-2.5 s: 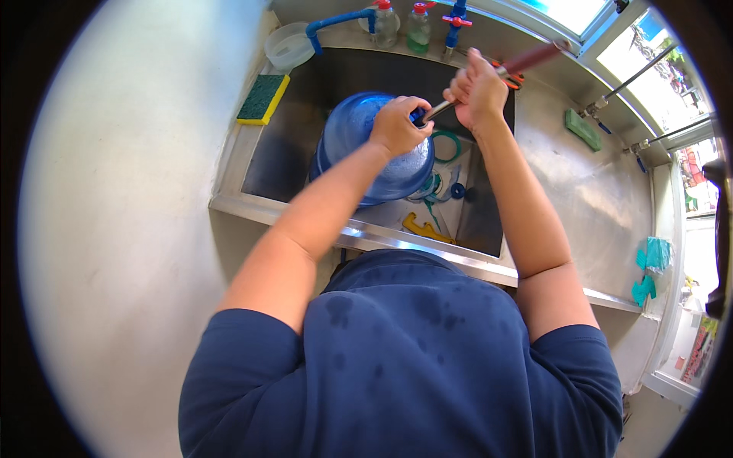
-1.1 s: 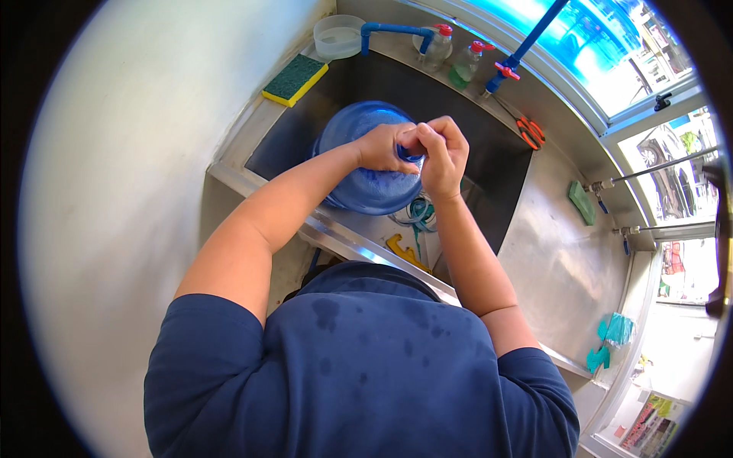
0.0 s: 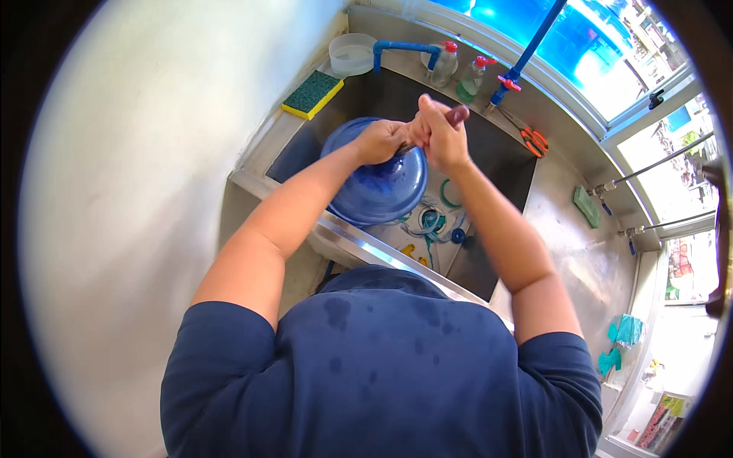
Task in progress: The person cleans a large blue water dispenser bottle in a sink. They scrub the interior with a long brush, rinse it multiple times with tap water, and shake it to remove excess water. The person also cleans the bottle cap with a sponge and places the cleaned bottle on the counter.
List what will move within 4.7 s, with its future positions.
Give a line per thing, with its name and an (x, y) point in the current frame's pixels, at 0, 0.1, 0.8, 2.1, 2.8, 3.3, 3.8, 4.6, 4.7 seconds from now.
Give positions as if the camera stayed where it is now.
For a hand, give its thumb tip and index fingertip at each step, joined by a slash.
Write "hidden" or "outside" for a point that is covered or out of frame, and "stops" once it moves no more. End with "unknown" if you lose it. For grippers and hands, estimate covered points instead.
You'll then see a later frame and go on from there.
large blue water bottle: (373, 172) (377, 171) (392, 162) (387, 172) (396, 162) (410, 178) (406, 173) (396, 181) (395, 182)
long metal bottle brush with maroon grip: (433, 128) (437, 123) (441, 128) (474, 97) (485, 98) (495, 107) (494, 114) (475, 99) (472, 94)
left hand: (414, 127)/(413, 145) (423, 130)/(421, 140) (432, 155)/(426, 120) (427, 153)/(421, 149) (441, 160)/(443, 140) (458, 168)/(460, 144) (458, 161)/(450, 129) (435, 172)/(436, 158) (434, 168)/(437, 150)
right hand: (502, 42)/(489, 66) (486, 44)/(478, 66) (422, 120)/(436, 125) (461, 64)/(452, 99) (508, 62)/(486, 80) (509, 73)/(501, 89) (506, 80)/(498, 92) (475, 57)/(477, 79) (481, 55)/(479, 75)

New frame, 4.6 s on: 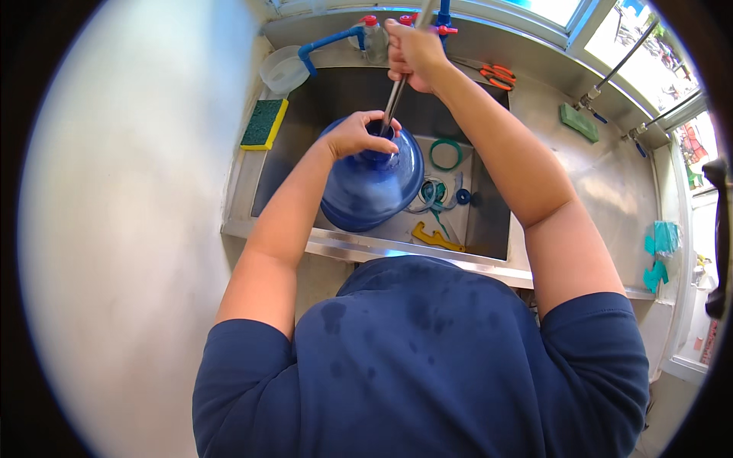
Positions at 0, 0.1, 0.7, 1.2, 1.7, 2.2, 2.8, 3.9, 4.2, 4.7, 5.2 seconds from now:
large blue water bottle: (370, 174) (369, 175) (368, 157) (370, 147) (377, 128) (369, 135) (382, 124) (366, 123) (365, 125) (353, 131) (354, 129)
long metal bottle brush with maroon grip: (407, 63) (402, 59) (428, 55) (410, 48) (445, 36) (463, 40) (410, 26) (363, 81) (372, 82) (380, 18) outside
left hand: (403, 151)/(401, 135) (401, 147)/(399, 127) (406, 126)/(388, 102) (412, 142)/(407, 117) (406, 109)/(392, 91) (409, 117)/(386, 88) (425, 119)/(414, 94) (395, 104)/(380, 84) (389, 103)/(382, 93) (367, 98)/(360, 93) (376, 94)/(368, 89)
right hand: (387, 21)/(399, 43) (392, 16)/(399, 38) (412, 18)/(413, 38) (392, 20)/(396, 41) (424, 18)/(416, 39) (438, 20)/(432, 39) (391, 13)/(398, 38) (329, 58)/(340, 50) (350, 73)/(369, 87) outside outside/(380, 3)

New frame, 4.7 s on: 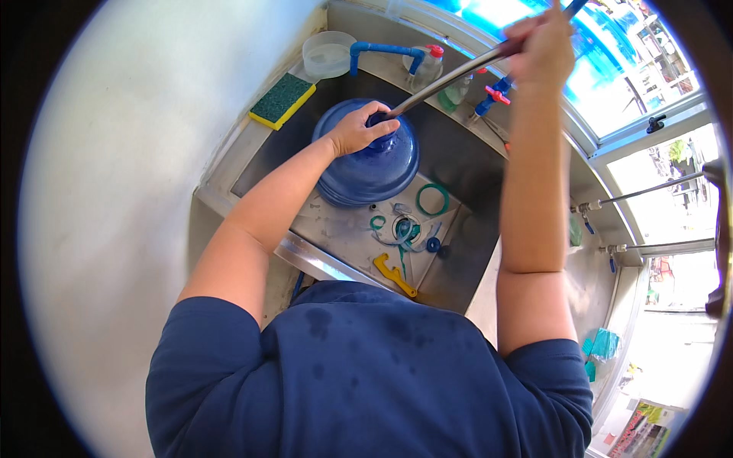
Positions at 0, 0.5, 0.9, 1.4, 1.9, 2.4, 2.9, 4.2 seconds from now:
large blue water bottle: (365, 153) (369, 154) (385, 151) (385, 152) (377, 150) (376, 161) (388, 177) (341, 183)
long metal bottle brush with maroon grip: (464, 71) (494, 62) (479, 68) (471, 73) (420, 109) (481, 89) (512, 112) (509, 198)
left hand: (395, 129)/(390, 119) (407, 131)/(400, 120) (423, 139)/(412, 119) (421, 139)/(409, 116) (409, 147)/(396, 121) (415, 165)/(402, 134) (433, 178)/(428, 165) (400, 201)/(397, 164)
right hand: (557, 5)/(543, 26) (488, 35)/(466, 52) (487, 36)/(468, 58) (457, 39)/(451, 65) (394, 88)/(408, 88) (579, 9)/(563, 26) (559, 73)/(514, 82) (390, 186)/(402, 158)

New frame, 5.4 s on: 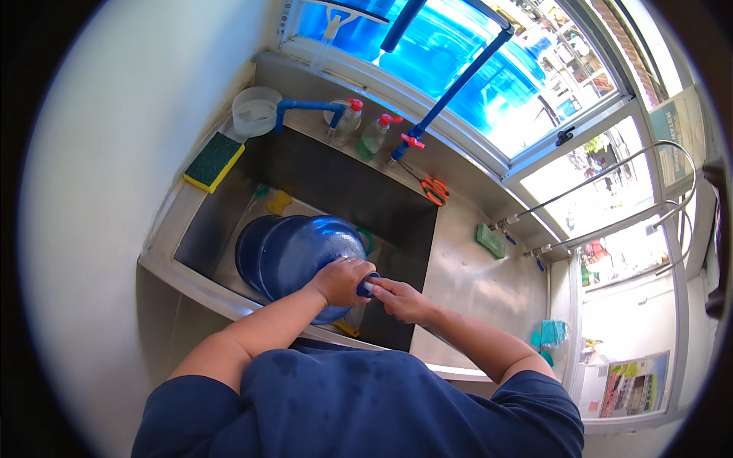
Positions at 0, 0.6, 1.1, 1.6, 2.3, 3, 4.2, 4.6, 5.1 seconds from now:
large blue water bottle: (302, 263) (311, 265) (311, 264) (301, 241) (262, 224) (281, 220) (298, 208) stops
long metal bottle brush with maroon grip: (395, 298) (392, 297) (466, 316) (434, 253) (378, 271) (344, 299) stops
left hand: (367, 295)/(371, 272) (374, 297)/(378, 278) (374, 294)/(378, 271) (380, 260)/(383, 235) (294, 209)/(274, 171) (308, 188)/(292, 166) (334, 176)/(313, 142) (345, 170)/(329, 137) (347, 177)/(330, 148)
right hand: (374, 287)/(367, 286) (376, 292)/(376, 294) (390, 291)/(388, 286) (434, 247)/(434, 246) (371, 274)/(373, 271) (399, 132)/(392, 142) (331, 133)/(333, 141) (343, 137)/(340, 138) (400, 132)/(391, 151)

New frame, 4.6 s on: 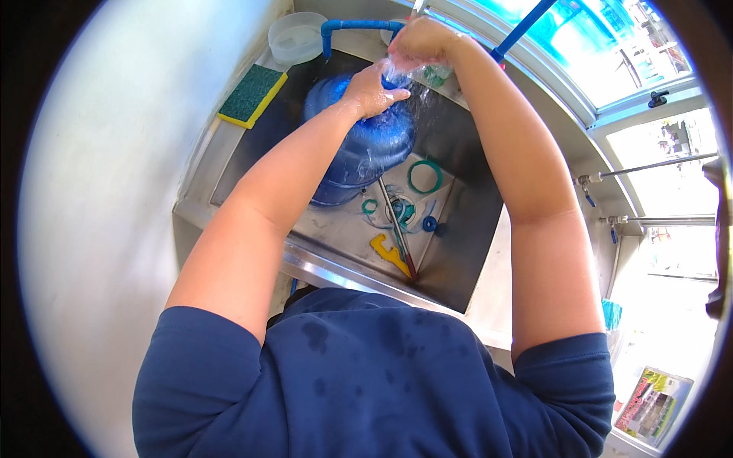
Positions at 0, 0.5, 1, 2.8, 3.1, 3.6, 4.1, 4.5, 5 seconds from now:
large blue water bottle: (357, 137) (359, 138) (358, 137) (402, 125) (342, 166) (349, 158) (324, 125) (328, 131) (362, 122)
left hand: (408, 96)/(387, 59) (411, 104)/(389, 71) (408, 102)/(385, 72) (174, 108)/(230, 101) (200, 143)/(227, 140) (214, 137)/(240, 138) (215, 127)/(233, 121) (224, 121)/(246, 126) (265, 78)/(287, 86)
right hand: (404, 58)/(401, 60) (473, 57)/(463, 79) (496, 59)/(469, 72) (599, 216)/(593, 181) (454, 193)/(439, 200) (437, 203)/(427, 202) (416, 185)/(402, 188) (417, 183)/(402, 187) (421, 172)/(405, 174)

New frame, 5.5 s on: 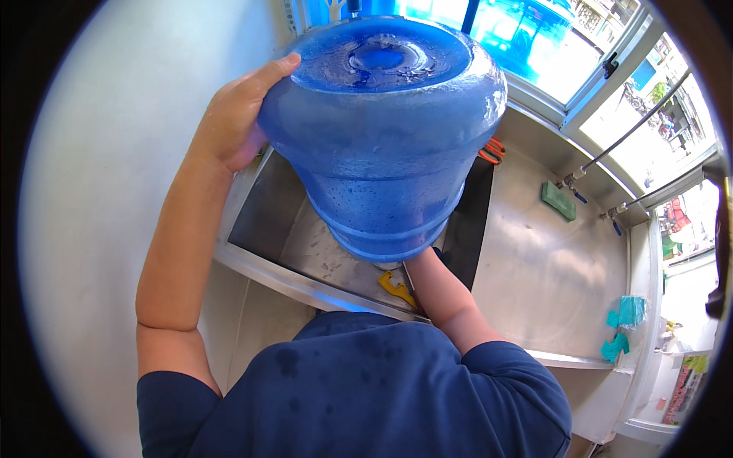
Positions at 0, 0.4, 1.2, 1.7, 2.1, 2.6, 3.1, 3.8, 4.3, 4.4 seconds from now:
large blue water bottle: (384, 137) (392, 110) (367, 142) (359, 144) (349, 161) (343, 185) (353, 187) (347, 188) (357, 185) (356, 186)
left hand: (289, 59)/(302, 79) (278, 30)/(289, 48) (241, 106)/(250, 85) (231, 125)/(234, 94) (243, 145)/(239, 110) (239, 180)/(248, 164) (382, 167)/(361, 129) (364, 150)/(340, 124) (384, 139)/(356, 123) (383, 136)/(355, 122)
right hand: (409, 189)/(395, 194) (408, 168)/(394, 173) (400, 186)/(386, 191) (398, 194)/(385, 198) (400, 201)/(386, 205) (445, 189)/(433, 191) (360, 134)/(379, 126) (433, 98)/(436, 115) (377, 125)/(378, 118) (374, 121)/(373, 117)

